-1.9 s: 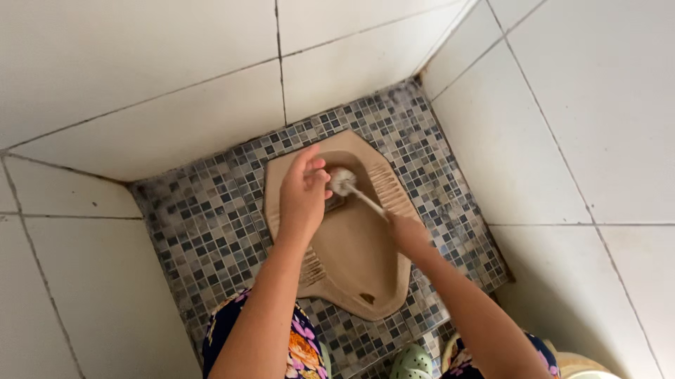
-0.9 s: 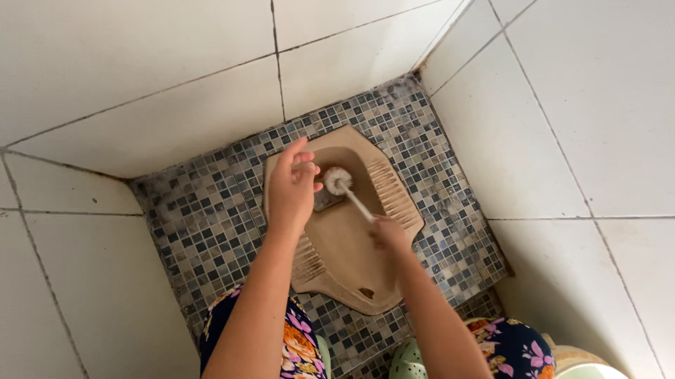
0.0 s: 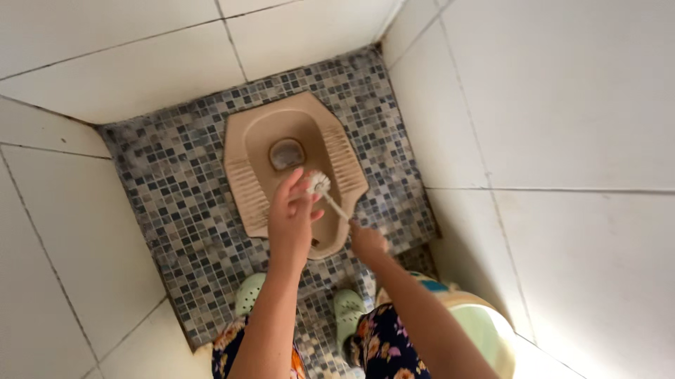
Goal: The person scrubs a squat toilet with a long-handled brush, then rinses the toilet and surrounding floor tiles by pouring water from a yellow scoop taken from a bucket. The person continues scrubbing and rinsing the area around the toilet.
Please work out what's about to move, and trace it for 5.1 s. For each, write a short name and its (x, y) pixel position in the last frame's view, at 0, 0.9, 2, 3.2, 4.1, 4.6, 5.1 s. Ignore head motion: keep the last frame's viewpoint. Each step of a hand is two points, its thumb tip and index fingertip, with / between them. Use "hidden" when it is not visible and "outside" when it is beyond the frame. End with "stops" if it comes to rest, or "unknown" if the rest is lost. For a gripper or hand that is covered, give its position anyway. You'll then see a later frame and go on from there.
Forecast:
white long-handled toilet brush: (333, 205) (368, 233) (340, 254) (315, 280) (334, 296) (274, 260) (330, 293)
left hand: (306, 194)/(299, 174) (359, 285)/(350, 271) (351, 271)/(362, 261) (350, 313)/(348, 302) (366, 327)/(361, 317) (315, 289)/(317, 280) (375, 319)/(371, 309)
right hand: (357, 235)/(350, 217) (380, 267)/(375, 265) (352, 273)/(351, 265) (351, 303)/(344, 289) (370, 323)/(363, 305) (310, 279)/(309, 277) (361, 325)/(355, 306)

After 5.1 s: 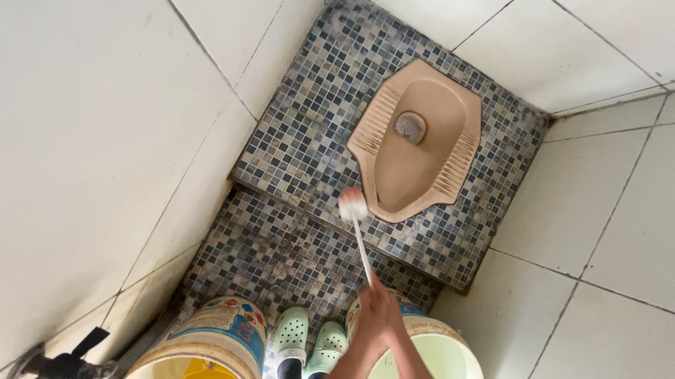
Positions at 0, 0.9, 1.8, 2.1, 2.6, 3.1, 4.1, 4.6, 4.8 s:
white long-handled toilet brush: (360, 241) (354, 205) (296, 193) (350, 244) (272, 199) (325, 235) (258, 197) (245, 230) (256, 213)
left hand: (377, 292)/(375, 284) (377, 264)/(368, 255) (322, 248)/(314, 246) (361, 298)/(354, 288) (291, 260)/(287, 256) (319, 299)/(313, 290) (270, 256)/(265, 251) (273, 283)/(260, 269) (281, 266)/(267, 252)
right hand: (364, 286)/(368, 270) (360, 253)/(362, 246) (312, 239)/(313, 237) (346, 299)/(355, 277) (288, 248)/(285, 253) (313, 292)/(320, 276) (264, 252)/(268, 235) (261, 275)/(255, 265) (265, 265)/(265, 250)

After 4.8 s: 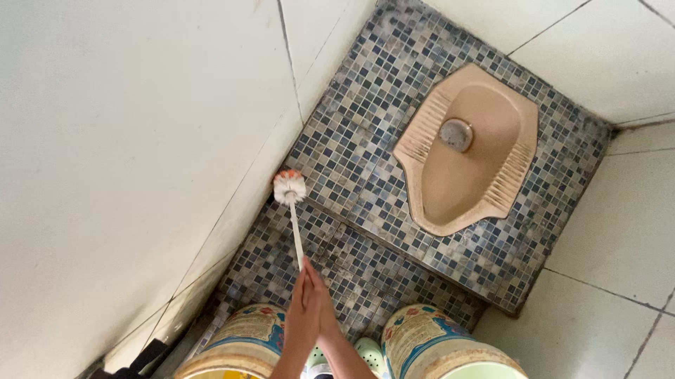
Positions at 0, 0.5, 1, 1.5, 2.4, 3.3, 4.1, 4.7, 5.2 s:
white long-handled toilet brush: (295, 225) (326, 153) (340, 175) (387, 268) (424, 286) (435, 285) (439, 282) (456, 269) (478, 269)
left hand: (318, 283)/(303, 265) (339, 206)/(331, 194) (360, 217)/(353, 205) (394, 323)/(386, 305) (435, 347)/(424, 322) (441, 346)/(425, 321) (438, 332)/(417, 313) (459, 320)/(435, 302) (477, 319)/(456, 302)
right hand: (300, 279)/(300, 263) (324, 211)/(313, 221) (345, 223)/(345, 218) (384, 315)/(384, 300) (417, 330)/(412, 316) (415, 318)/(414, 303) (423, 317)/(412, 303) (442, 300)/(428, 289) (457, 306)/(441, 294)

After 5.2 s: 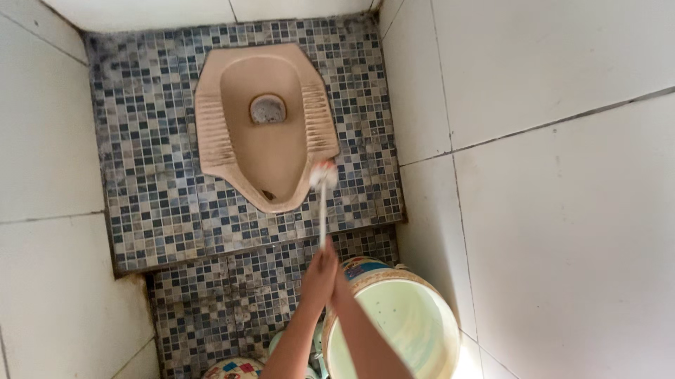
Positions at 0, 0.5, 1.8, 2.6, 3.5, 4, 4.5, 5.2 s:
white long-handled toilet brush: (323, 211) (298, 254) (278, 263) (214, 203) (233, 216) (269, 255) (204, 190) (194, 187)
left hand: (333, 257)/(323, 252) (299, 309)/(296, 300) (303, 296)/(296, 287) (247, 234)/(237, 223) (262, 242)/(247, 230) (294, 289)/(278, 272) (234, 210)/(221, 200) (206, 219)/(212, 209)
right hand: (331, 253)/(321, 250) (302, 295)/(287, 303) (302, 298)/(294, 296) (242, 234)/(237, 239) (257, 245)/(250, 247) (290, 288)/(280, 289) (226, 215)/(218, 215) (209, 216)/(209, 203)

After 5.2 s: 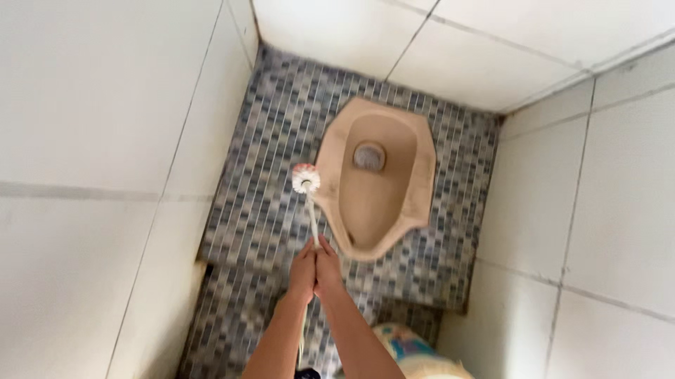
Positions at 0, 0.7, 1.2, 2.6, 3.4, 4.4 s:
white long-handled toilet brush: (312, 214) (316, 229) (348, 162) (419, 280) (477, 331) (449, 342)
left hand: (313, 248)/(316, 238) (326, 275)/(327, 270) (335, 247)/(335, 234) (397, 312)/(388, 291) outside/(419, 373) outside/(426, 373)
right hand: (319, 247)/(318, 232) (331, 276)/(330, 259) (360, 203)/(361, 189) (424, 330)/(430, 308) (482, 365)/(480, 346) outside/(455, 361)

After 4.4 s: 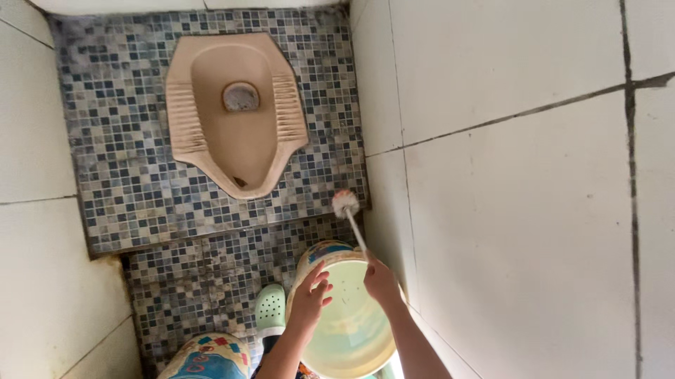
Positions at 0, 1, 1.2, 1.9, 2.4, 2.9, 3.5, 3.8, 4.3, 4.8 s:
white long-handled toilet brush: (356, 232) (299, 237) (339, 228) (222, 254) (280, 250) (298, 250) (299, 223) (214, 261) (227, 236) (295, 252)
left hand: (325, 280)/(322, 263) (330, 256)/(323, 250) (347, 256)/(341, 253) (237, 286)/(250, 283) (287, 290)/(295, 285) (302, 292)/(308, 285) (306, 262)/(310, 256) (237, 288)/(244, 282) (249, 268)/(253, 266) (313, 285)/(320, 284)
right hand: (370, 261)/(366, 245) (329, 258)/(319, 253) (348, 257)/(342, 259) (241, 275)/(237, 286) (286, 281)/(279, 286) (303, 281)/(297, 289) (307, 255)/(305, 253) (231, 282)/(225, 293) (246, 264)/(244, 266) (313, 291)/(310, 282)

